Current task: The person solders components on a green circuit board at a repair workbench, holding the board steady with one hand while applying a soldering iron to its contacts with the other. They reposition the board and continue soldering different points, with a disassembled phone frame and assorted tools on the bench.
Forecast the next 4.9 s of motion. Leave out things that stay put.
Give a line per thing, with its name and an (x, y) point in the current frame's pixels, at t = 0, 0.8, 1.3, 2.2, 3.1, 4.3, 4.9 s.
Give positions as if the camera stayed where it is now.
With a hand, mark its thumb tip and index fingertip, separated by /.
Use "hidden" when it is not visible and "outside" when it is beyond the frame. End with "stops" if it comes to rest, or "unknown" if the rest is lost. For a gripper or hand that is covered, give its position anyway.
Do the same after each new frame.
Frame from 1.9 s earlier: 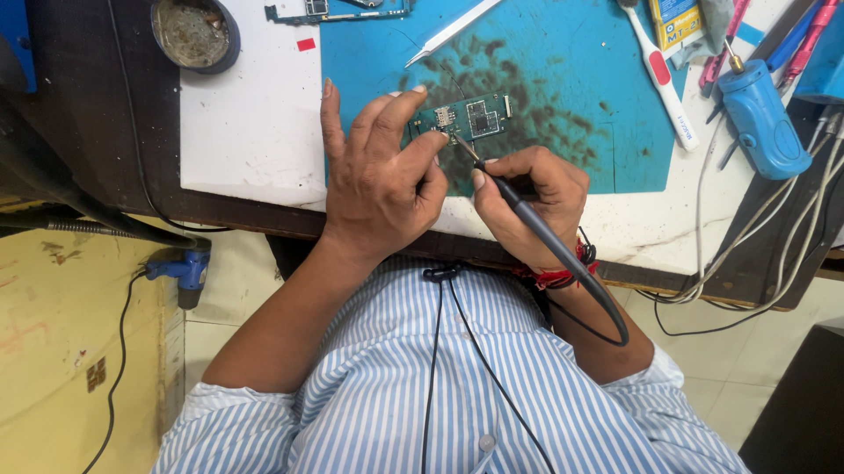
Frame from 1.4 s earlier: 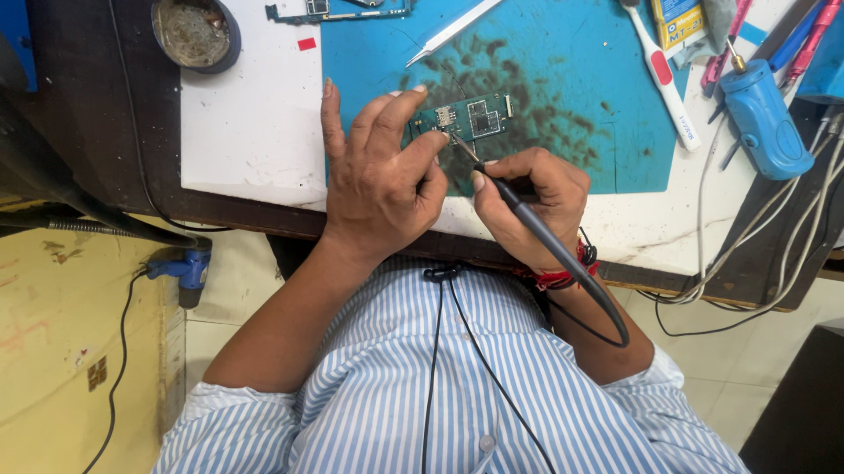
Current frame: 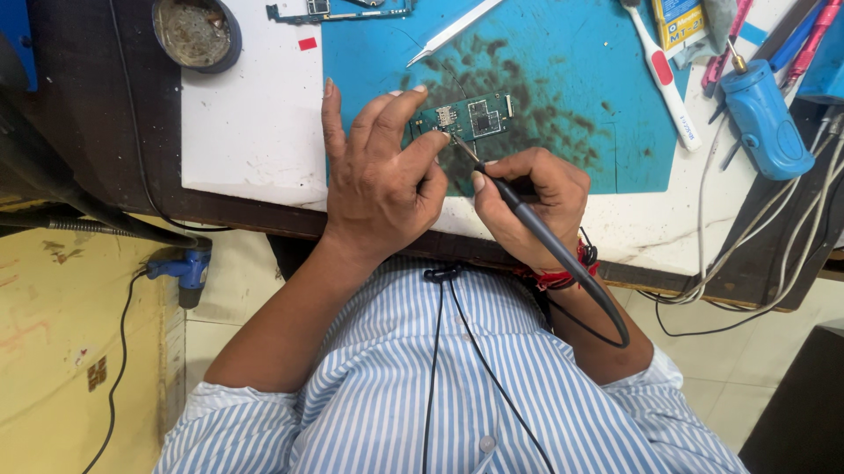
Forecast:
right hand: (481, 175)/(495, 169) (482, 174)/(494, 170) (484, 172)/(497, 170) (495, 166)/(512, 162) (485, 171)/(502, 167) stops

